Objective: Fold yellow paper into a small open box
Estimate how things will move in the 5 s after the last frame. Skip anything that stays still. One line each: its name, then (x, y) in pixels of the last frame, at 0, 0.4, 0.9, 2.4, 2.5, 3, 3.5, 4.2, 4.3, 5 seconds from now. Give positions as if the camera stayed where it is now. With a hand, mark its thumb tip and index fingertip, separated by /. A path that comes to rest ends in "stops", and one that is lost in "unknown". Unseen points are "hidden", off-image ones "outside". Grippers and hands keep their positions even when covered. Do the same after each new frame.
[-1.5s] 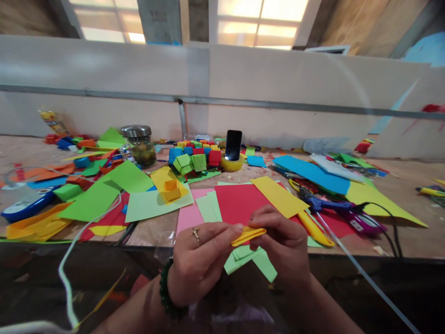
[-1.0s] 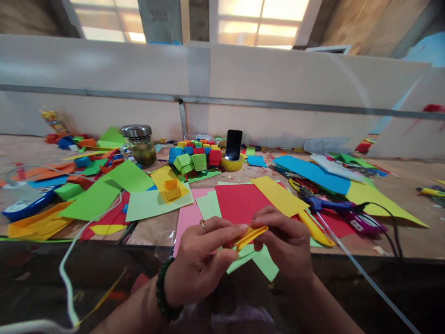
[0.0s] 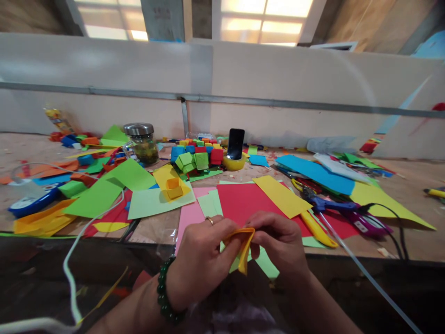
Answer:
creased yellow origami paper: (243, 243) (243, 248) (244, 251) (235, 238) (240, 234) (238, 243) (236, 250) (239, 241) (236, 236) (232, 218)
left hand: (239, 235)/(241, 241) (241, 234)/(235, 247) (240, 233)/(234, 249) (235, 231)/(242, 229) (236, 235)/(244, 229) (232, 236)/(242, 230) (239, 226)/(240, 235) (246, 225)/(245, 237) (245, 225)/(240, 228) (219, 236)/(224, 231)
right hand: (253, 236)/(253, 230) (253, 234)/(252, 229) (250, 232)/(249, 228) (243, 230)/(247, 229) (244, 230)/(247, 232) (255, 232)/(256, 231) (249, 216)/(252, 218) (243, 196)/(247, 206) (243, 191)/(246, 200) (231, 192)/(235, 198)

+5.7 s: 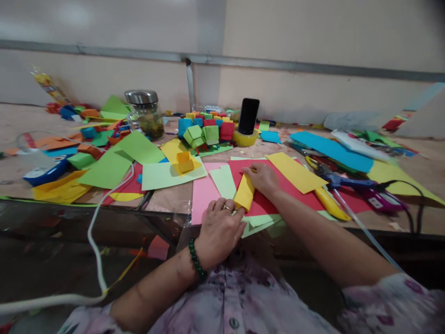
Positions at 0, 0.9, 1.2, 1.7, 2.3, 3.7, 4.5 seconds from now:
creased yellow origami paper: (245, 193) (245, 193) (244, 193) (245, 194) (247, 187) (248, 189) (261, 195)
left hand: (245, 223)/(243, 215) (246, 226)/(242, 217) (241, 227)/(248, 210) (244, 233)/(248, 212) (276, 220)/(250, 205) (269, 240)/(254, 207) (257, 187)/(252, 190)
right hand: (244, 168)/(247, 173) (244, 168)/(247, 174) (244, 168)/(247, 174) (242, 170)/(248, 174) (242, 170)/(251, 174) (245, 161)/(254, 166) (273, 193)/(271, 184)

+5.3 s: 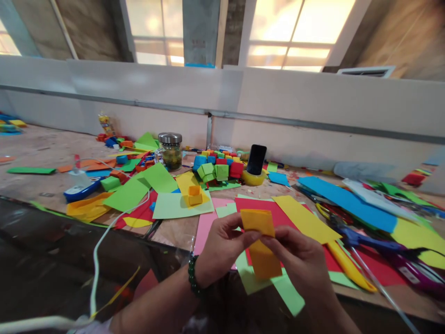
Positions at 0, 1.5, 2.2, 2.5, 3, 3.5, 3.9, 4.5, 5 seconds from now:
creased yellow origami paper: (261, 243) (262, 240) (265, 243) (264, 256) (261, 256) (259, 254) (260, 244) (254, 245) (244, 232)
left hand: (264, 233)/(263, 222) (272, 251)/(265, 221) (263, 235)/(266, 223) (264, 233)/(255, 244) (254, 238)/(254, 245) (242, 228)/(251, 232) (257, 235)/(251, 232) (255, 225)/(254, 223) (236, 201)/(231, 206)
right hand: (262, 238)/(263, 241) (278, 243)/(277, 244) (279, 242)/(276, 243) (272, 246)/(269, 252) (262, 241)/(265, 239) (255, 228)/(256, 235) (266, 226)/(267, 231) (254, 218)/(254, 221) (249, 223)/(252, 234)

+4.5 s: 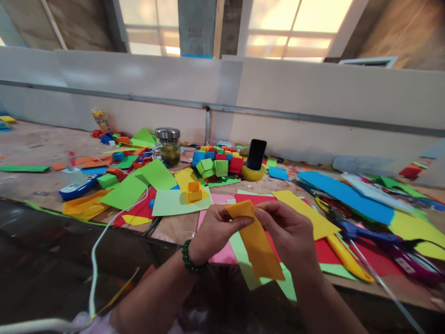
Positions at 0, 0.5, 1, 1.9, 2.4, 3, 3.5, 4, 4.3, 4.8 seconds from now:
creased yellow origami paper: (256, 241) (246, 228) (240, 215) (245, 231) (245, 231) (241, 231) (244, 231) (250, 231) stops
left hand: (257, 222)/(256, 220) (238, 197)/(232, 203) (226, 191)/(221, 196) (252, 278)/(240, 228) (251, 291)/(242, 230) (222, 278)/(220, 237) (231, 234)/(229, 213) (235, 236)/(236, 232) (227, 222)/(229, 220) (241, 236)/(243, 217)
right hand: (256, 214)/(256, 217) (250, 219)/(253, 230) (273, 203)/(270, 205) (255, 224)/(255, 222) (282, 256)/(255, 241) (280, 254)/(257, 241) (256, 237)/(258, 221) (276, 236)/(269, 246) (273, 242)/(265, 247) (262, 238)/(254, 237)

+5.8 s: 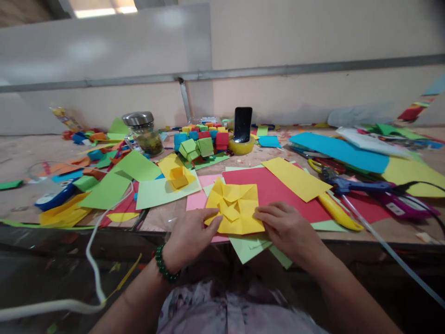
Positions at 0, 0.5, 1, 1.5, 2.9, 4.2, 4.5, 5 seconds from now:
creased yellow origami paper: (234, 208) (232, 209) (232, 204) (231, 201) (236, 206) (226, 211) (226, 210) (227, 202)
left hand: (220, 218)/(221, 213) (202, 225)/(221, 221) (212, 207)/(214, 189) (240, 255)/(232, 222) (240, 226)/(248, 221) (205, 225)/(216, 224) (207, 223)/(214, 220) (209, 209)/(204, 187)
right hand: (263, 222)/(252, 216) (270, 225)/(250, 218) (254, 210)/(256, 198) (244, 227)/(237, 221) (259, 231)/(253, 226) (248, 216)/(246, 219) (244, 217)/(242, 218) (243, 205)/(247, 196)

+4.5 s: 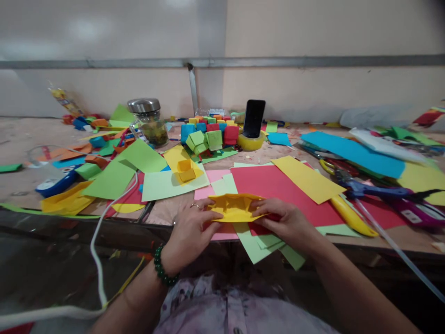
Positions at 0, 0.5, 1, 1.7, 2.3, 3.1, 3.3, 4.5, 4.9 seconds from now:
creased yellow origami paper: (236, 208) (236, 199) (237, 198) (237, 198) (236, 196) (237, 199) (236, 198) (244, 201) (244, 202)
left hand: (215, 219)/(223, 217) (217, 205)/(213, 182) (215, 204)/(210, 178) (251, 248)/(236, 209) (245, 251)/(234, 213) (239, 249)/(222, 215) (222, 237)/(210, 217) (225, 213)/(229, 203) (239, 204)/(234, 192)
right hand: (255, 216)/(252, 217) (253, 203)/(256, 193) (254, 202)/(258, 192) (255, 203)/(256, 191) (252, 214)/(243, 210) (277, 219)/(261, 216) (276, 219)/(262, 218) (275, 211)/(263, 211) (264, 213)/(258, 210)

